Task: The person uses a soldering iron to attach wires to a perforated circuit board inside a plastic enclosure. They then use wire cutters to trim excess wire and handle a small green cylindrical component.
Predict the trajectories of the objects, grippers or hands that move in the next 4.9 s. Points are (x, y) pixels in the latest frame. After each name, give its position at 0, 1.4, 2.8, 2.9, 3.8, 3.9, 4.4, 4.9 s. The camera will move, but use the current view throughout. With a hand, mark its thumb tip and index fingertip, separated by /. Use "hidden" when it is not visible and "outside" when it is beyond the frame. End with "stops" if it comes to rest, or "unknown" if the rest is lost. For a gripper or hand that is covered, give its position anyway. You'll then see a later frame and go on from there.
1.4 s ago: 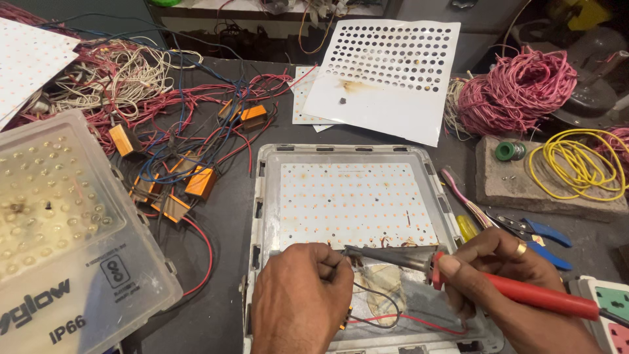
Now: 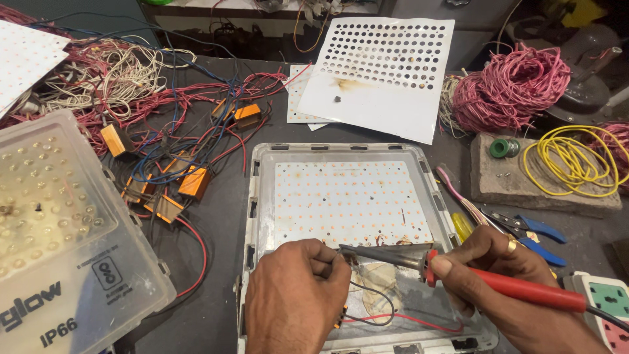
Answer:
red-handled soldering iron: (462, 275) (468, 271) (506, 246) (502, 246) (466, 261) (462, 261) stops
right hand: (442, 268)/(456, 268) (450, 257)/(462, 261) (520, 233)/(513, 261) (519, 232)/(507, 255) (456, 247)/(461, 258) (452, 251)/(457, 260) (448, 252)/(453, 261) (448, 254)/(451, 261)

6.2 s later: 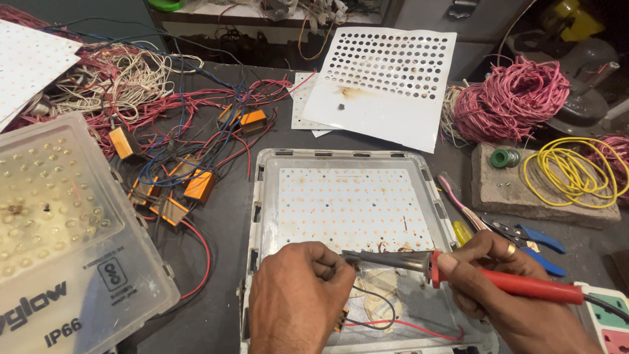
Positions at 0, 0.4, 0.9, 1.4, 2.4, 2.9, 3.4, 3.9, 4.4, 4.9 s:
red-handled soldering iron: (462, 274) (459, 274) (459, 274) (459, 276) (537, 238) outside (579, 240) (552, 245) (556, 251) (558, 253)
thin black lead wire: (382, 299) (382, 299) (381, 298) (382, 299) (378, 297) (369, 290) (375, 290) (381, 291) (386, 293) (387, 296)
right hand: (448, 266)/(460, 271) (446, 270)/(458, 272) (446, 271)/(458, 273) (444, 273)/(455, 275) (562, 229)/(554, 250) outside (576, 222)/(575, 234) (546, 230)/(557, 236) stops

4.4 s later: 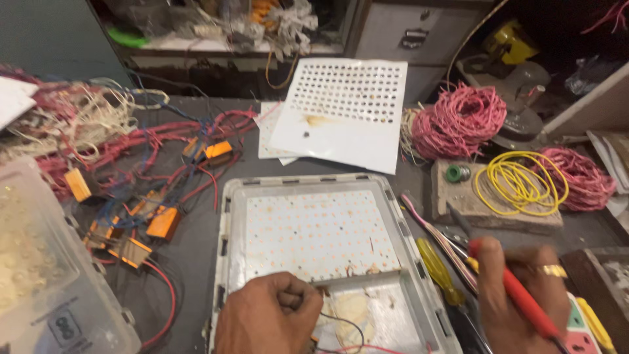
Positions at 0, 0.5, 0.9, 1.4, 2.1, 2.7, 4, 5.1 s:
red-handled soldering iron: (496, 269) (498, 271) (533, 270) (536, 269) (512, 276) (497, 259) (423, 305) (419, 308)
right hand: (489, 250)/(500, 256) (487, 249)/(497, 258) (554, 261)/(536, 275) (551, 261)/(540, 267) (510, 253)/(515, 269) (485, 239)/(495, 246) (410, 290)/(423, 299) (402, 297)/(419, 301)

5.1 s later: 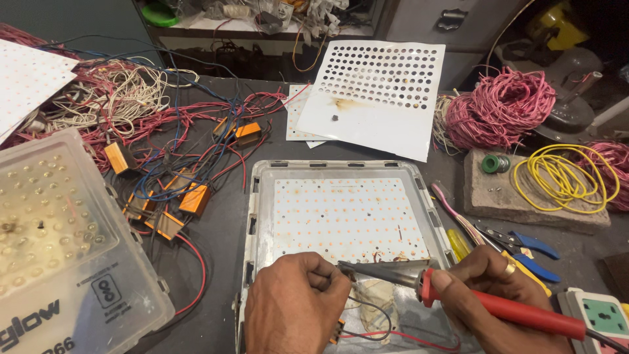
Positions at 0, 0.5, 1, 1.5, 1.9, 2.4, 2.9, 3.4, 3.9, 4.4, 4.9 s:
left hand: (348, 275)/(334, 279) (349, 274)/(335, 278) (348, 275)/(334, 279) (349, 275)/(335, 279) (348, 276)/(332, 280) (346, 276)/(333, 281) (346, 278)/(333, 284) (343, 278)/(333, 283) (343, 286)/(334, 288) stops
right hand: (439, 282)/(457, 287) (440, 287)/(459, 288) (440, 284)/(456, 285) (439, 285)/(453, 287) (442, 285)/(458, 288) (440, 283)/(454, 284) (444, 275)/(457, 277) (451, 275)/(467, 281) (458, 277)/(474, 283) (444, 283)/(467, 287) (440, 284)/(466, 289)

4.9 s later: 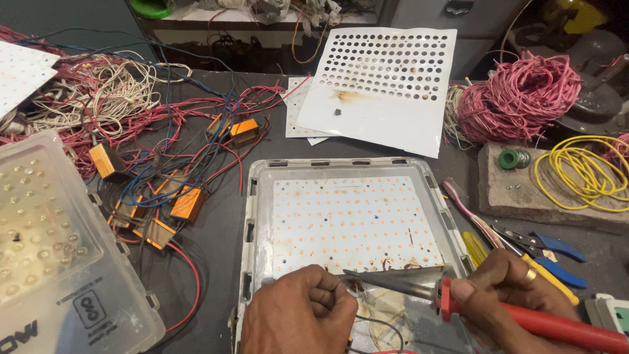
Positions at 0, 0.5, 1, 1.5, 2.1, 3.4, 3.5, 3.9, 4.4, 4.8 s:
red-handled soldering iron: (476, 307) (475, 307) (490, 300) (477, 304) (473, 306) (474, 309) (473, 309) (470, 310) (481, 305) (475, 308)
right hand: (453, 294)/(481, 300) (454, 298)/(478, 300) (477, 283)/(489, 288) (457, 292)/(477, 297) (453, 292)/(474, 296) (449, 295)/(476, 300) (450, 296)/(477, 299) (455, 300)/(480, 303) (464, 293)/(483, 300) (454, 296)/(479, 299)

